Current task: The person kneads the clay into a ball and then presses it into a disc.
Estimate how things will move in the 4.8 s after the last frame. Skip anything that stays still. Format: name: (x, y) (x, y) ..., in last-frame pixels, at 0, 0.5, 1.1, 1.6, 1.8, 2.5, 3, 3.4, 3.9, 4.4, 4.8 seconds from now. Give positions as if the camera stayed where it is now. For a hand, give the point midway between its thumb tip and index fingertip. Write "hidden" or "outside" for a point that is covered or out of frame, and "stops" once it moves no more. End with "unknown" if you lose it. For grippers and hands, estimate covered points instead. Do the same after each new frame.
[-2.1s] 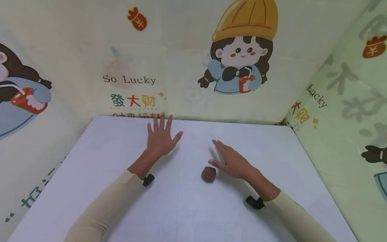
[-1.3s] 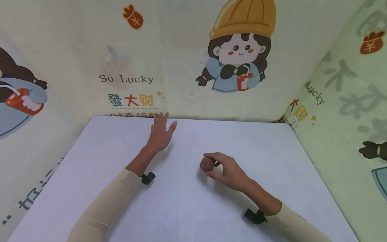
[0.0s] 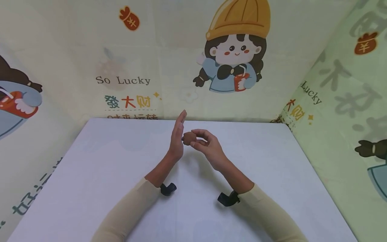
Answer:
lump of brown clay: (189, 138) (189, 138) (196, 141) (203, 141) (205, 140) (204, 138) (198, 137) (194, 136) (193, 136) (199, 138) (203, 140)
left hand: (182, 117) (184, 114) (193, 117) (200, 123) (201, 124) (198, 120) (189, 113) (182, 107) (180, 103) (194, 114) (199, 122)
right hand: (191, 138) (191, 137) (204, 118) (212, 112) (214, 109) (211, 108) (203, 115) (199, 120) (201, 122) (206, 117) (212, 111)

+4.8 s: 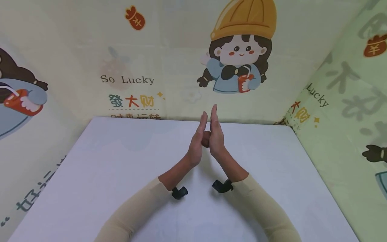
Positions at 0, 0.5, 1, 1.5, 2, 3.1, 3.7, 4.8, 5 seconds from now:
lump of brown clay: (206, 139) (205, 139) (201, 138) (196, 138) (197, 137) (207, 138) (206, 137) (198, 140) (197, 139)
left hand: (203, 121) (201, 120) (195, 116) (188, 112) (190, 111) (204, 124) (201, 121) (187, 112) (186, 110)
right hand: (216, 111) (212, 112) (206, 116) (202, 119) (203, 120) (217, 106) (214, 107) (204, 121) (203, 123)

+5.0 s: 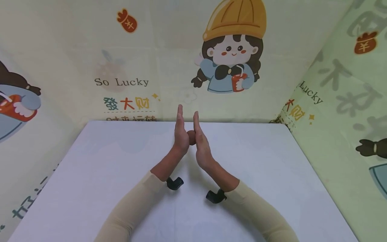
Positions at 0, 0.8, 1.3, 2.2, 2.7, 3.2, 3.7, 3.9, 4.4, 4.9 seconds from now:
lump of brown clay: (192, 138) (195, 140) (196, 139) (198, 138) (191, 137) (190, 136) (192, 136) (192, 136) (196, 138) (200, 137)
left hand: (180, 109) (191, 117) (193, 118) (191, 118) (182, 112) (180, 107) (185, 109) (186, 110) (194, 118) (197, 120)
right hand: (197, 121) (199, 118) (200, 114) (201, 113) (194, 117) (194, 120) (196, 118) (197, 118) (202, 112) (207, 109)

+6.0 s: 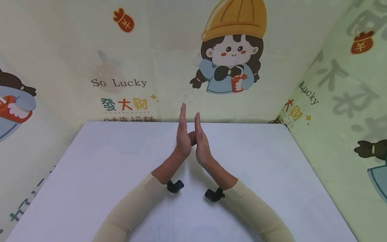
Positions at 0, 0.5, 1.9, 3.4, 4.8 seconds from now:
left hand: (183, 110) (178, 107) (195, 122) (181, 110) (196, 121)
right hand: (197, 120) (195, 123) (207, 111) (195, 123) (203, 116)

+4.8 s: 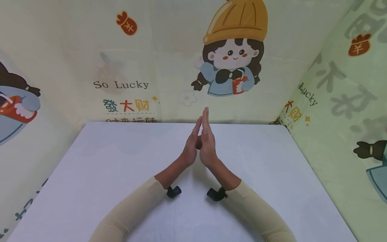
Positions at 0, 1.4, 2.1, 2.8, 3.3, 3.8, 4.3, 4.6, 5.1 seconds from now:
left hand: (198, 123) (192, 118) (186, 113) (192, 118) (198, 124) (199, 124) (196, 122) (194, 119) (189, 114)
right hand: (205, 119) (202, 122) (199, 126) (200, 125) (206, 118) (210, 112) (207, 113) (204, 116) (201, 121)

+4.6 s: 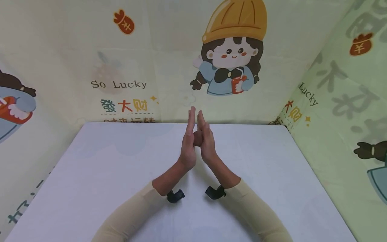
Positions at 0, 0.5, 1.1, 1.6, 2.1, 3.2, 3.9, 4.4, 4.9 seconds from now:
lump of brown clay: (198, 138) (194, 139) (190, 138) (189, 137) (195, 140) (203, 138) (196, 137) (193, 138) (199, 140)
left hand: (192, 120) (187, 114) (181, 109) (181, 110) (191, 118) (197, 123) (185, 113) (183, 111) (194, 120)
right hand: (202, 116) (199, 121) (198, 124) (197, 127) (200, 121) (210, 109) (203, 119) (200, 122) (206, 115)

